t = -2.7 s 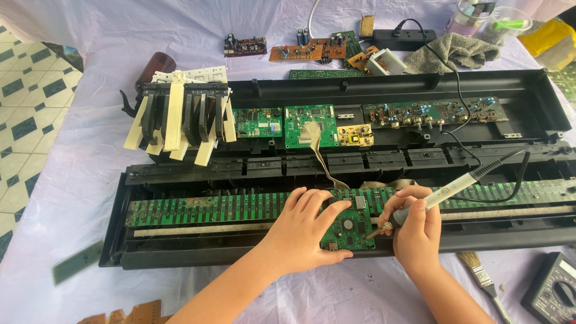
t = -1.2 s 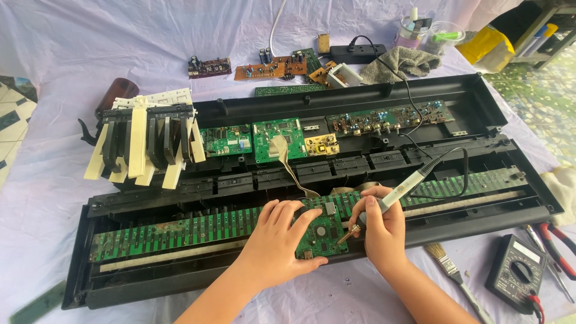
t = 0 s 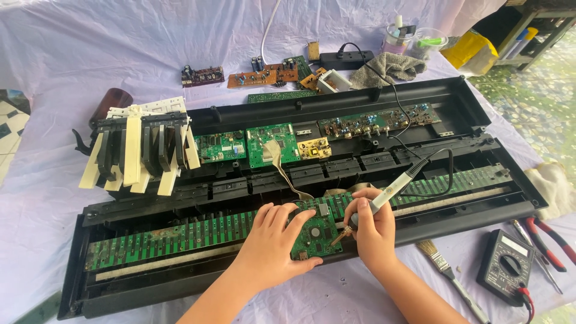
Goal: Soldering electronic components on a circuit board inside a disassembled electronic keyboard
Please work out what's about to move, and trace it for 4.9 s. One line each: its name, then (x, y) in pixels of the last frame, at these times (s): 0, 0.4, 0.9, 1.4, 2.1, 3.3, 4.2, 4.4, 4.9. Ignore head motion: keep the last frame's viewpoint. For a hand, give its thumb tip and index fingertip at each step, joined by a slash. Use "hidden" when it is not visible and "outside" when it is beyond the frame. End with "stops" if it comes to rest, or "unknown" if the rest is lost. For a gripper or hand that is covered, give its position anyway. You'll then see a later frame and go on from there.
white and grey soldering iron: (381, 200) (384, 200) (391, 203) (393, 200) (379, 217) (372, 223) stops
left hand: (319, 261)/(311, 211) (321, 261)/(312, 212) (318, 262)/(311, 211) (318, 261)/(311, 210) (316, 258)/(302, 201) stops
right hand: (362, 202)/(357, 195) (368, 199)/(362, 195) (374, 199)/(367, 193) (377, 200)/(366, 195) (355, 216)/(354, 205) (345, 219)/(342, 210) stops

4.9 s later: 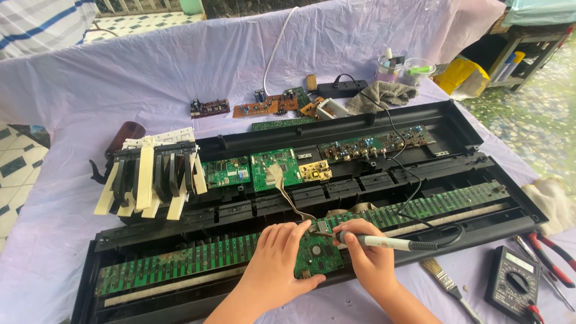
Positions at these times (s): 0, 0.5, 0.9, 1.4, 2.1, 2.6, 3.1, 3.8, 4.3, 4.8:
white and grey soldering iron: (373, 241) (374, 241) (374, 241) (375, 241) (375, 242) (377, 242) (378, 239) (381, 239) stops
right hand: (346, 237)/(343, 230) (346, 236)/(342, 231) (346, 237)/(343, 232) (347, 237)/(343, 231) (351, 238)/(351, 225) (350, 239)/(350, 225) (352, 234)/(351, 224) (356, 234)/(353, 222) (360, 233)/(358, 220) (361, 233)/(358, 219)

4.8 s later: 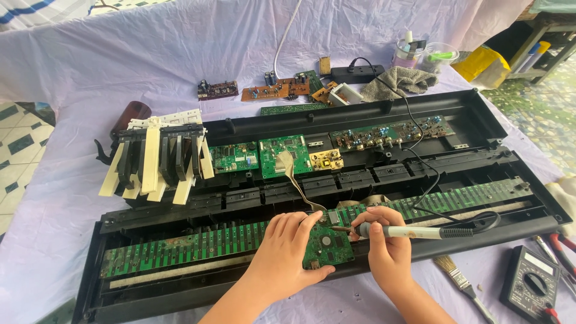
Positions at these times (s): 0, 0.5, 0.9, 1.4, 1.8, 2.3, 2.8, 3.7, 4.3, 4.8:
white and grey soldering iron: (397, 231) (399, 230) (390, 234) (393, 238) (402, 239) (411, 237) (418, 232) (411, 221) stops
right hand: (371, 225)/(370, 211) (375, 225)/(373, 209) (363, 229)/(364, 213) (366, 232)/(368, 217) (376, 230)/(378, 218) (387, 227)/(387, 219) (398, 225)/(393, 220) (394, 215)/(389, 206) (399, 211)/(390, 205) (390, 214)/(382, 209)

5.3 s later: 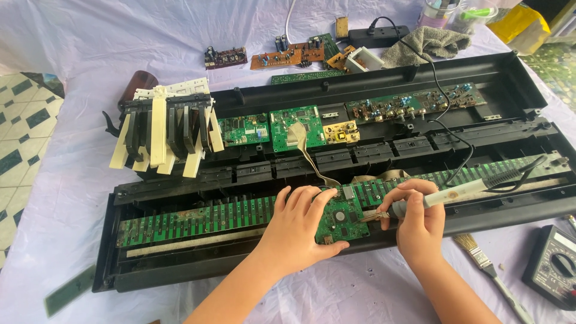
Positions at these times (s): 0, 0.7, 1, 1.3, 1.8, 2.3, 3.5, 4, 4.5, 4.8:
white and grey soldering iron: (433, 199) (435, 199) (438, 198) (432, 201) (443, 202) (437, 197) (429, 215) (417, 225) stops
right hand: (412, 193)/(404, 187) (413, 193)/(407, 187) (417, 191)/(409, 186) (409, 195)/(399, 193) (419, 193)/(413, 187) (414, 191)/(408, 184) (404, 213)/(391, 202) (392, 226)/(378, 211) (394, 228)/(377, 213) (392, 229)/(375, 215)

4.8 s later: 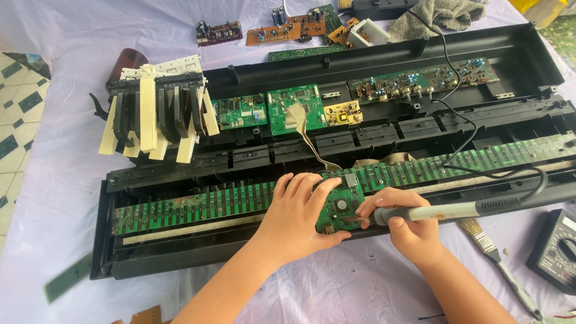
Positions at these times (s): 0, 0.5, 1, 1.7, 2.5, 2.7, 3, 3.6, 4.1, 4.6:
white and grey soldering iron: (420, 213) (420, 210) (419, 212) (435, 194) (457, 189) (429, 200) (409, 215) (400, 216) (391, 224) (411, 210)
right hand: (395, 219)/(377, 204) (397, 217)/(378, 200) (394, 216)/(378, 199) (425, 199)/(398, 182) (449, 188)/(425, 170) (406, 195)/(394, 186) (372, 209)/(363, 203) (364, 206)/(358, 198) (356, 217)/(349, 209) (374, 197)/(368, 191)

